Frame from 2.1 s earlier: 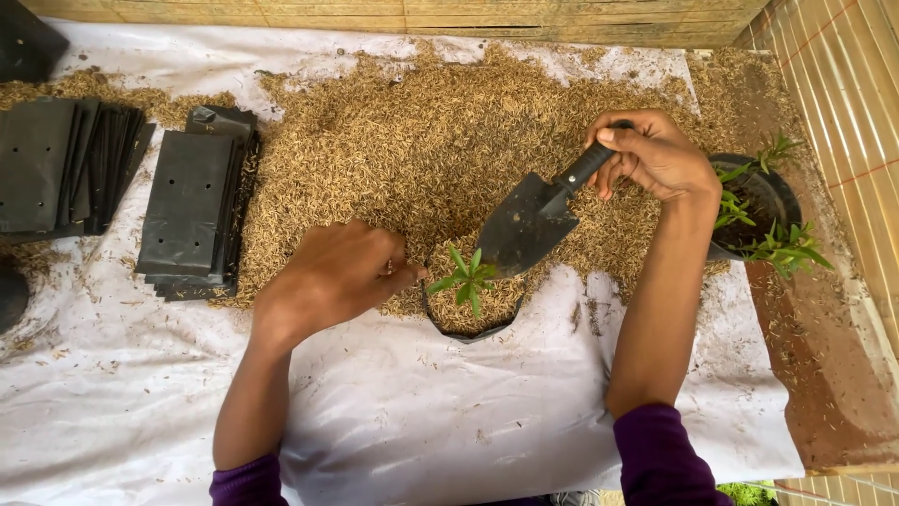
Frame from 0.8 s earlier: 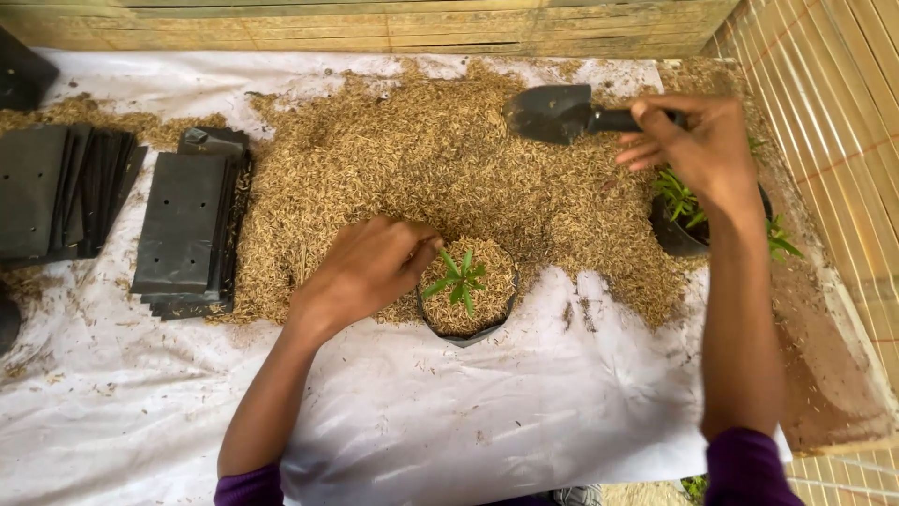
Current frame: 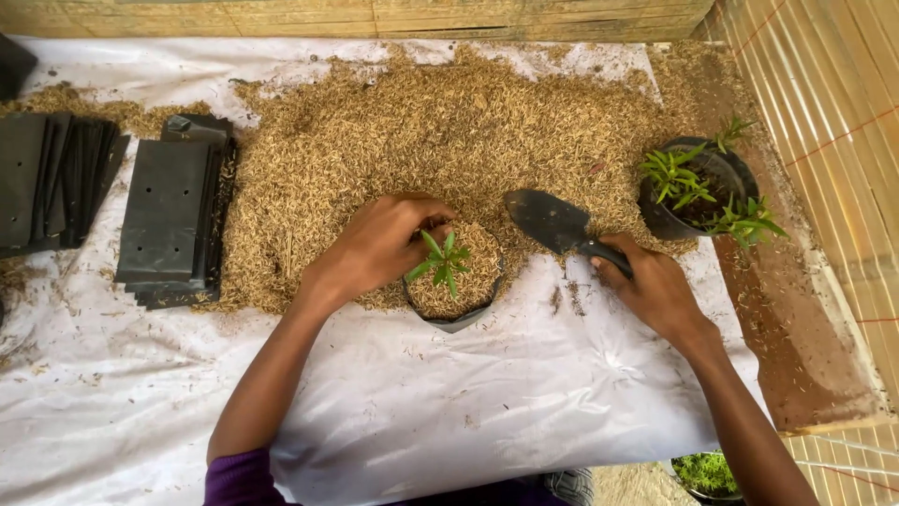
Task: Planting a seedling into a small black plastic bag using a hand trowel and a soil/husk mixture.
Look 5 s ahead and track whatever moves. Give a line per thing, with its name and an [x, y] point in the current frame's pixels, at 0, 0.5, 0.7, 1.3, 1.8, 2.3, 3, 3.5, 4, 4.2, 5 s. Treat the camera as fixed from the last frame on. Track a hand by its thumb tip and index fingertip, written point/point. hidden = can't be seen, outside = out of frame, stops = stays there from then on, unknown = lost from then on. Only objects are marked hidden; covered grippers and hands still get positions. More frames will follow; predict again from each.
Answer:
black hand trowel: [573, 238] [563, 298] [559, 250] [546, 233] [545, 233] [545, 236] [545, 236] [552, 227] stops
small black plastic bag with seedling: [454, 277] [456, 272] [456, 272] [456, 272] [449, 277] [464, 278] [464, 280] [468, 274] stops
left hand: [436, 237]/[451, 237] [423, 229]/[448, 218] [426, 227]/[452, 196] [426, 365]/[427, 212] [441, 345]/[418, 218] [476, 335]/[419, 243] [440, 339]/[452, 224] [485, 324]/[420, 248] [461, 234]/[466, 205] [493, 242]/[509, 231] [502, 240]/[496, 236]
right hand: [605, 265]/[600, 242] [593, 328]/[580, 305] [585, 274]/[577, 255] [570, 258]/[568, 244] [568, 257]/[565, 239] [562, 260]/[566, 242] [561, 259]/[563, 238] [574, 240]/[576, 226] [581, 227]/[575, 234] [582, 229]/[575, 233] [582, 231]/[574, 227]

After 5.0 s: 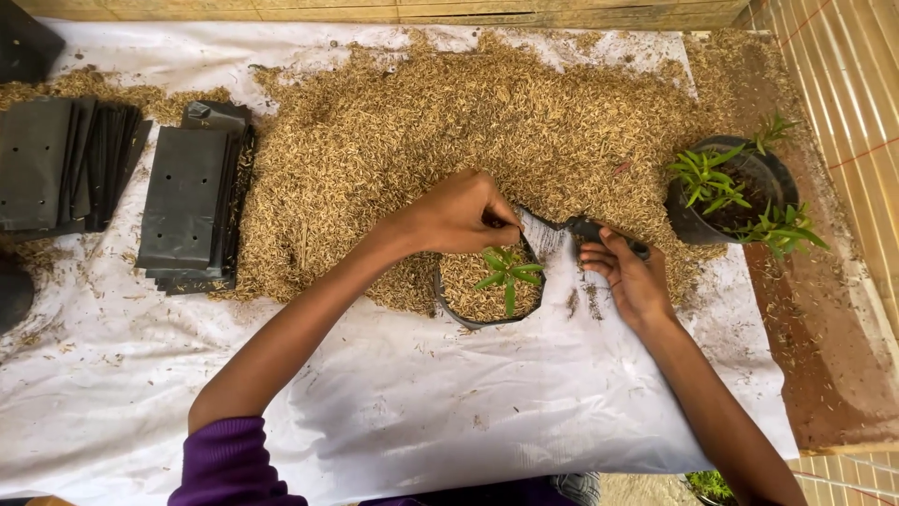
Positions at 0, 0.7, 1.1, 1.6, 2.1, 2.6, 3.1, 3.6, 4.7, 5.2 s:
black hand trowel: [575, 226] [576, 229] [573, 230] [575, 229] [585, 218] [601, 226] [588, 237] [583, 240] [585, 247] [592, 245]
left hand: [520, 242]/[513, 237] [469, 240]/[462, 256] [483, 237]/[481, 257] [474, 229]/[488, 231] [478, 233]/[484, 233] [481, 247]/[482, 234] [471, 246]/[474, 236] stops
right hand: [603, 234]/[596, 228] [602, 239]/[597, 227] [598, 242]/[594, 226] [599, 243]/[596, 224] [618, 244]/[614, 223] [653, 258]/[643, 227] [646, 266]/[632, 231] [643, 269]/[630, 233] [632, 275]/[619, 242] [639, 276]/[627, 241]

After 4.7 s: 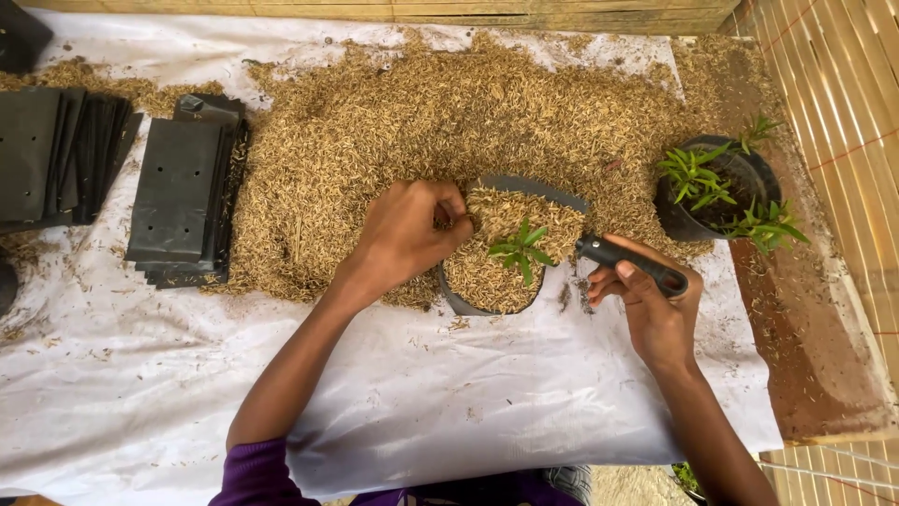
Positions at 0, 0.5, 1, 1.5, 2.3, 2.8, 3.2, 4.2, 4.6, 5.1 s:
black hand trowel: [576, 239] [582, 237] [595, 226] [581, 229] [535, 212] [522, 208] [522, 206] [523, 214] [556, 201] [538, 194]
left hand: [462, 230]/[463, 226] [463, 230]/[465, 228] [464, 229]/[467, 226] [454, 233]/[491, 214] [444, 243]/[451, 222] [445, 252]/[439, 250] [450, 254]/[437, 252] [434, 251]/[432, 248] [431, 217]/[419, 193] [449, 220]/[458, 213]
right hand: [621, 266]/[609, 234] [628, 266]/[616, 232] [638, 260]/[630, 226] [632, 266]/[624, 230] [580, 241]/[572, 208] [566, 244]/[561, 206] [568, 243]/[563, 206] [566, 256]/[565, 216] [606, 249]/[609, 210] [598, 165]/[584, 152]

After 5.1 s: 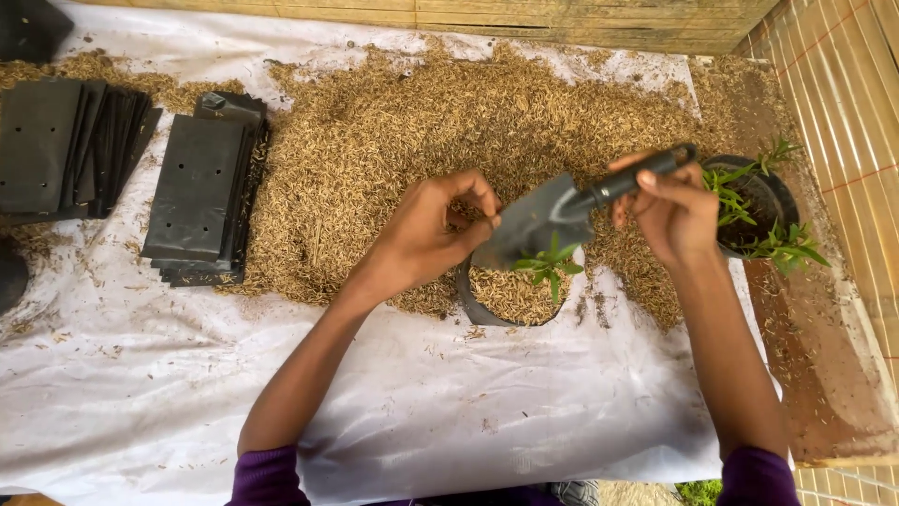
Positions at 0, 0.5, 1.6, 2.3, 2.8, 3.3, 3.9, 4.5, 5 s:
black hand trowel: [570, 208] [535, 186] [537, 186] [535, 183] [525, 191] [518, 201] [520, 204] [531, 194] [601, 179]
left hand: [482, 230]/[493, 224] [500, 232]/[485, 192] [511, 249]/[521, 230] [507, 247]/[518, 229] [498, 250]/[511, 230] [494, 265]/[513, 239] [496, 272]/[516, 241] [503, 250]/[517, 228] [517, 253]/[547, 220]
right hand: [634, 182]/[621, 168] [592, 95]/[582, 125] [594, 72]/[603, 111] [588, 74]/[601, 111] [580, 82]/[591, 117] [546, 95]/[565, 125] [540, 97]/[558, 124] [565, 88]/[579, 115] [658, 68]/[666, 98]

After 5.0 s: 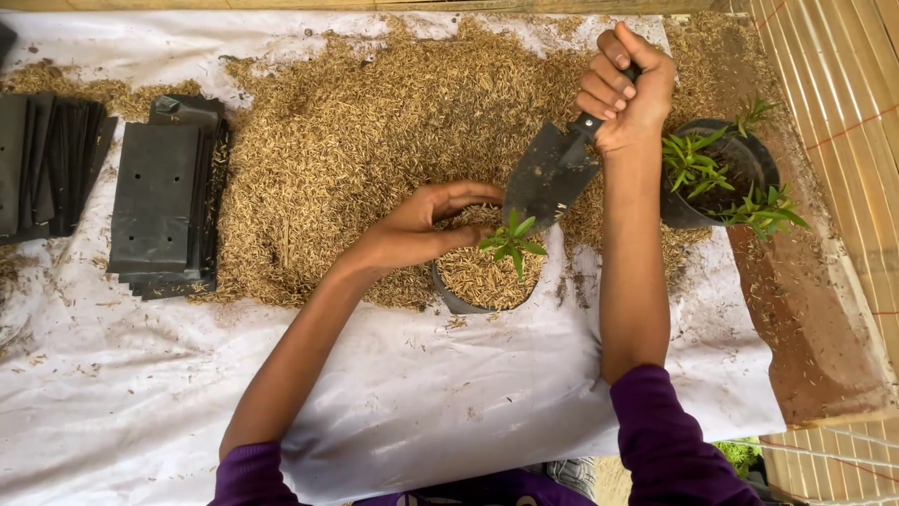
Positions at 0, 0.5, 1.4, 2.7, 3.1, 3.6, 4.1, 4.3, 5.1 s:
black hand trowel: [569, 156] [566, 157] [521, 171] [558, 162] [557, 163] [555, 169] [552, 174] [553, 173] [557, 162]
left hand: [483, 241]/[511, 204] [469, 231]/[500, 195] [442, 207]/[471, 181] [482, 248]/[483, 182] [490, 267]/[486, 191] [485, 271]/[482, 194] [482, 264]/[486, 198] [489, 273]/[486, 197] [479, 276]/[476, 199]
right hand: [617, 33]/[628, 66] [616, 32]/[627, 65] [556, 52]/[569, 82] [597, 47]/[609, 77] [584, 49]/[598, 78] [580, 50]/[596, 79] [573, 55]/[591, 83] [569, 56]/[586, 82] [586, 47]/[602, 76]

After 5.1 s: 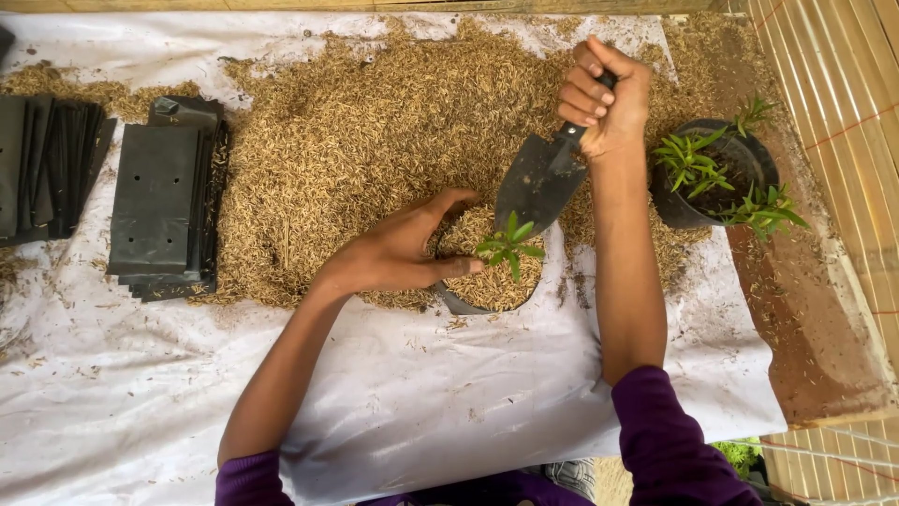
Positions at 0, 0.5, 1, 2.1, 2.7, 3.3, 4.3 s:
black hand trowel: [559, 160] [540, 166] [522, 171] [502, 188] [517, 176] [612, 139] [585, 257]
left hand: [482, 275]/[478, 197] [475, 281]/[472, 199] [461, 277]/[474, 223] [457, 257]/[453, 190] [468, 271]/[464, 194] [396, 206]/[403, 151] [440, 245]/[460, 190]
right hand: [587, 45]/[604, 75] [571, 48]/[585, 77] [560, 52]/[572, 80] [518, 70]/[536, 97] [542, 59]/[558, 86] [660, 84]/[644, 108] [598, 289]/[588, 266]

